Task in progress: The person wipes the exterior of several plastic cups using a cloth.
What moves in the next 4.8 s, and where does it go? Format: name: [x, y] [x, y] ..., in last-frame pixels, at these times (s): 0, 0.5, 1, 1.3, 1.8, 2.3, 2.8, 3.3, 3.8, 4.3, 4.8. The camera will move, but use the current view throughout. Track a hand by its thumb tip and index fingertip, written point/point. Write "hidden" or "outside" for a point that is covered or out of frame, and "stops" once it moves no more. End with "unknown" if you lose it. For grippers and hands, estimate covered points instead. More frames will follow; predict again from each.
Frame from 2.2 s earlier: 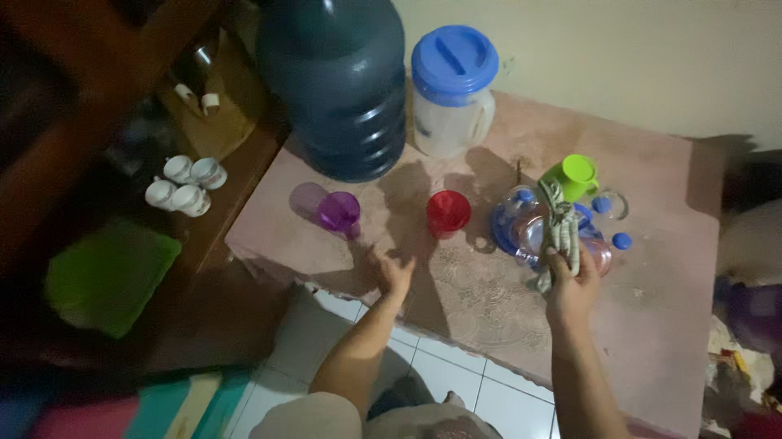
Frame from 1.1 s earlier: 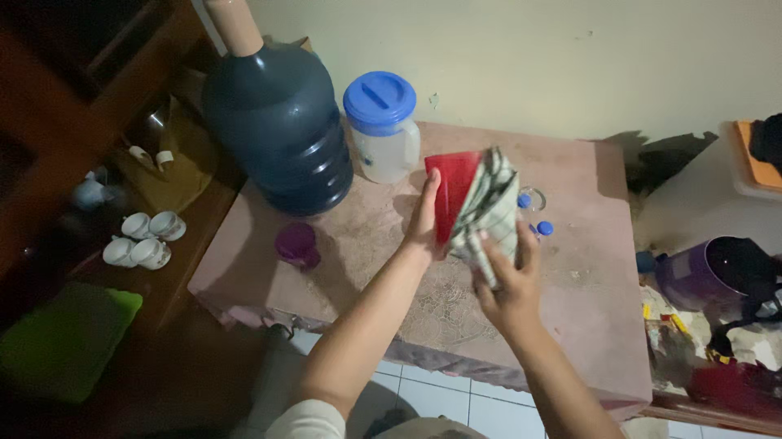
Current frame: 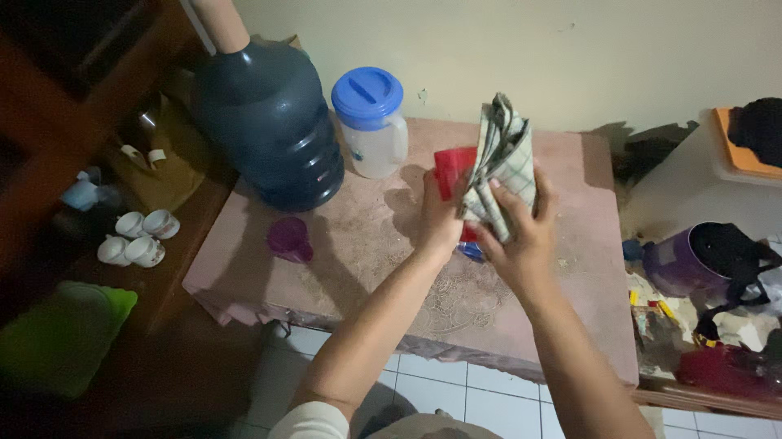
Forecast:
red plastic cup: [457, 185] [451, 180] [470, 201] [466, 187] [461, 196] [465, 193] [453, 145] [466, 203] [458, 168] [476, 212] [470, 172]
checkered cloth: [500, 165] [494, 189] [508, 150] [513, 171] [499, 162] [515, 162] [477, 200] [508, 150] [501, 195] [521, 150] [520, 189]
left hand: [463, 170]/[454, 169] [449, 159]/[435, 160] [472, 187]/[461, 184] [468, 165]/[448, 170] [475, 186]/[458, 183] [456, 171]/[442, 167] [453, 131]/[434, 128] [466, 186]/[458, 181] [450, 149]/[426, 139] [470, 188]/[459, 177] [452, 159]/[453, 148]
right hand: [471, 229]/[494, 185] [486, 239]/[491, 214] [506, 204]/[508, 175] [503, 223]/[509, 197] [494, 217]/[495, 189] [506, 216]/[512, 195] [470, 252]/[472, 227] [503, 211]/[504, 181] [489, 248]/[496, 226] [512, 210]/[519, 182] [511, 234]/[513, 219]

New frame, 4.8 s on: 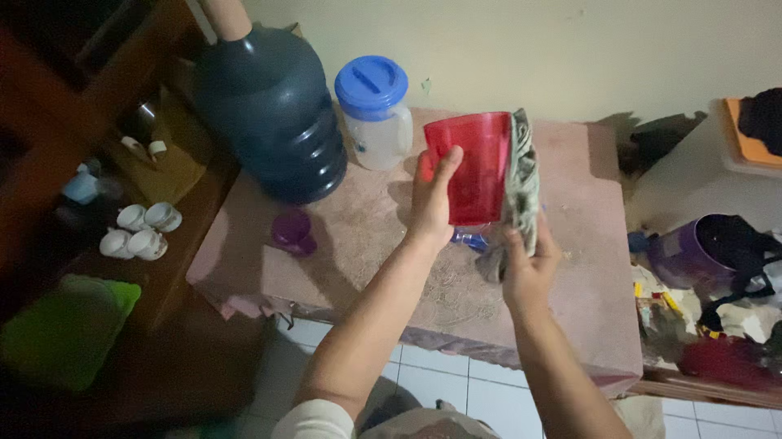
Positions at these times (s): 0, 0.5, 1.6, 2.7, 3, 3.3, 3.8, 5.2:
red plastic cup: [470, 168] [477, 200] [474, 206] [473, 195] [464, 178] [458, 169] [473, 176] [466, 183]
checkered cloth: [522, 185] [529, 150] [527, 156] [523, 147] [513, 173] [499, 189] [525, 160] [499, 138]
left hand: [453, 155]/[454, 144] [476, 191]/[470, 177] [479, 196]/[470, 182] [477, 199]/[471, 179] [458, 179]/[458, 160] [442, 170]/[447, 164] [477, 187]/[477, 179] [445, 182]/[468, 186]
right hand: [512, 231]/[514, 215] [522, 206]/[529, 184] [519, 209]/[523, 189] [511, 198]/[518, 177] [501, 219]/[503, 205] [488, 240]/[494, 212] [509, 211]/[515, 190] [493, 205]/[495, 168]

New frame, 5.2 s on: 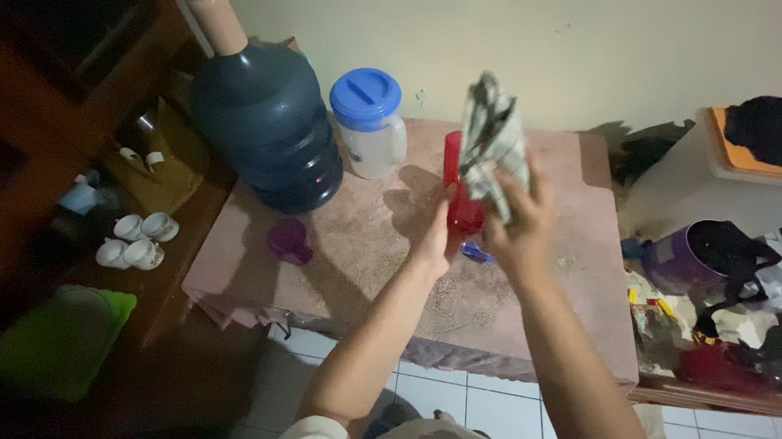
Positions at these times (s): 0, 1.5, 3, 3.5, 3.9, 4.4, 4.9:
red plastic cup: [462, 185] [453, 163] [450, 185] [437, 197] [439, 198] [446, 177] [436, 156]
checkered cloth: [492, 140] [483, 203] [497, 189] [484, 191] [478, 202] [517, 224] [552, 220]
left hand: [440, 185]/[464, 188] [440, 178]/[458, 172] [429, 199]/[447, 188] [425, 215]/[428, 197] [429, 214]/[426, 204] [421, 201]/[422, 178] [401, 174]/[396, 143]
right hand: [488, 206]/[489, 170] [473, 253]/[481, 226] [479, 232]/[492, 210] [466, 239]/[480, 212] [441, 247]/[471, 217] [505, 252]/[540, 209] [570, 243]/[546, 218]

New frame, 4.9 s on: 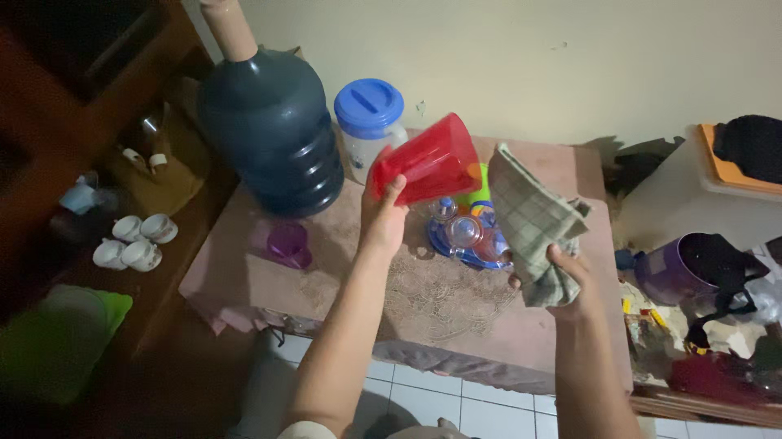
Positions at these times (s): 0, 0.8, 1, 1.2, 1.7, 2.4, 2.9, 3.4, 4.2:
red plastic cup: [430, 162] [446, 207] [440, 204] [445, 206] [434, 193] [435, 186] [444, 189] [463, 178] [455, 198]
checkered cloth: [538, 226] [481, 240] [471, 244] [478, 235] [452, 236] [458, 228] [462, 240] [478, 232] [477, 245]
left hand: [396, 178]/[392, 149] [414, 182]/[419, 177] [404, 180]/[413, 177] [418, 181]/[411, 177] [413, 164]/[411, 163] [418, 159]/[404, 153] [424, 163]/[412, 161] [427, 178]/[433, 183] [450, 197]/[445, 190]
right hand: [554, 247]/[533, 225] [466, 257]/[489, 224] [465, 272]/[472, 227] [464, 254]/[463, 231] [452, 248]/[447, 230] [449, 234]/[446, 210] [455, 239]/[451, 214] [485, 233]/[474, 202] [470, 244]/[467, 220]

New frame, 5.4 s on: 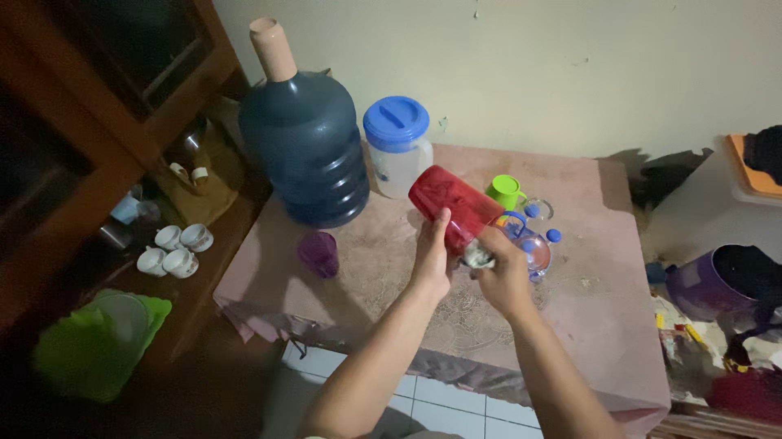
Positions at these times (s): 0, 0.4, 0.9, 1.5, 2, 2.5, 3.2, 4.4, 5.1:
red plastic cup: [455, 207] [450, 203] [447, 202] [466, 202] [473, 204] [477, 203] [475, 200] [454, 187] [461, 196]
checkered cloth: [477, 251] [461, 255] [467, 251] [494, 244] [508, 243] [494, 255] [498, 253] [494, 201] [503, 199]
left hand: [443, 208]/[452, 207] [433, 202]/[445, 203] [434, 202]/[454, 208] [462, 212]/[468, 203] [481, 214]/[463, 205] [484, 212]/[469, 206] [479, 210]/[462, 204] [461, 194]/[436, 180] [464, 196]/[443, 181]
right hand: [474, 258]/[469, 228] [468, 261]/[461, 233] [467, 266]/[465, 227] [477, 254]/[481, 228] [492, 249]/[493, 226] [489, 260]/[485, 232] [494, 247]/[494, 229] [486, 255]/[488, 224] [499, 242]/[502, 215]

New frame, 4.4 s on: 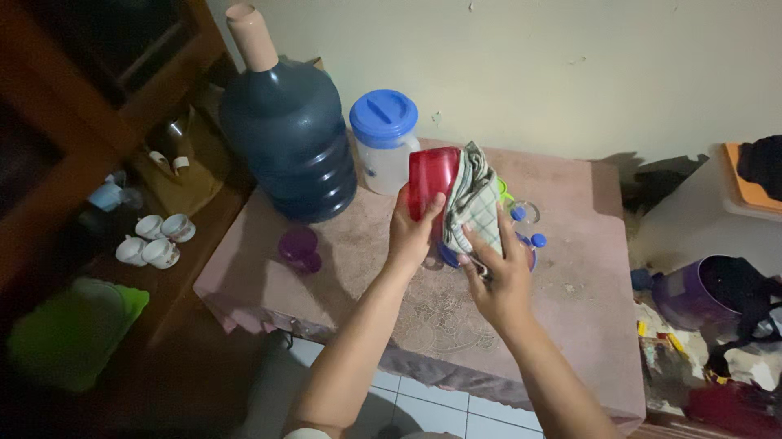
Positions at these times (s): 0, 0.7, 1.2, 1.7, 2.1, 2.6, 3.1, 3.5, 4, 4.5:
red plastic cup: [436, 187] [442, 196] [440, 198] [454, 208] [472, 220] [454, 208] [443, 199] [454, 200] [469, 202] [470, 208]
checkered cloth: [474, 204] [484, 202] [483, 212] [496, 192] [511, 170] [494, 194] [487, 203] [495, 180] [505, 159] [508, 167]
left hand: [441, 195]/[420, 179] [444, 197]/[427, 179] [439, 199]/[433, 184] [452, 209]/[451, 198] [466, 221]/[468, 208] [448, 207]/[444, 192] [433, 196]/[441, 182] [447, 205]/[458, 193] [460, 202]/[467, 187] [462, 211]/[448, 193]
right hand: [464, 259]/[466, 228] [478, 246]/[483, 218] [476, 255]/[481, 227] [487, 242]/[493, 214] [496, 220]/[506, 191] [482, 244]/[488, 213] [481, 252]/[486, 222] [487, 228]/[494, 203] [494, 201]/[498, 174] [497, 209]/[506, 184]

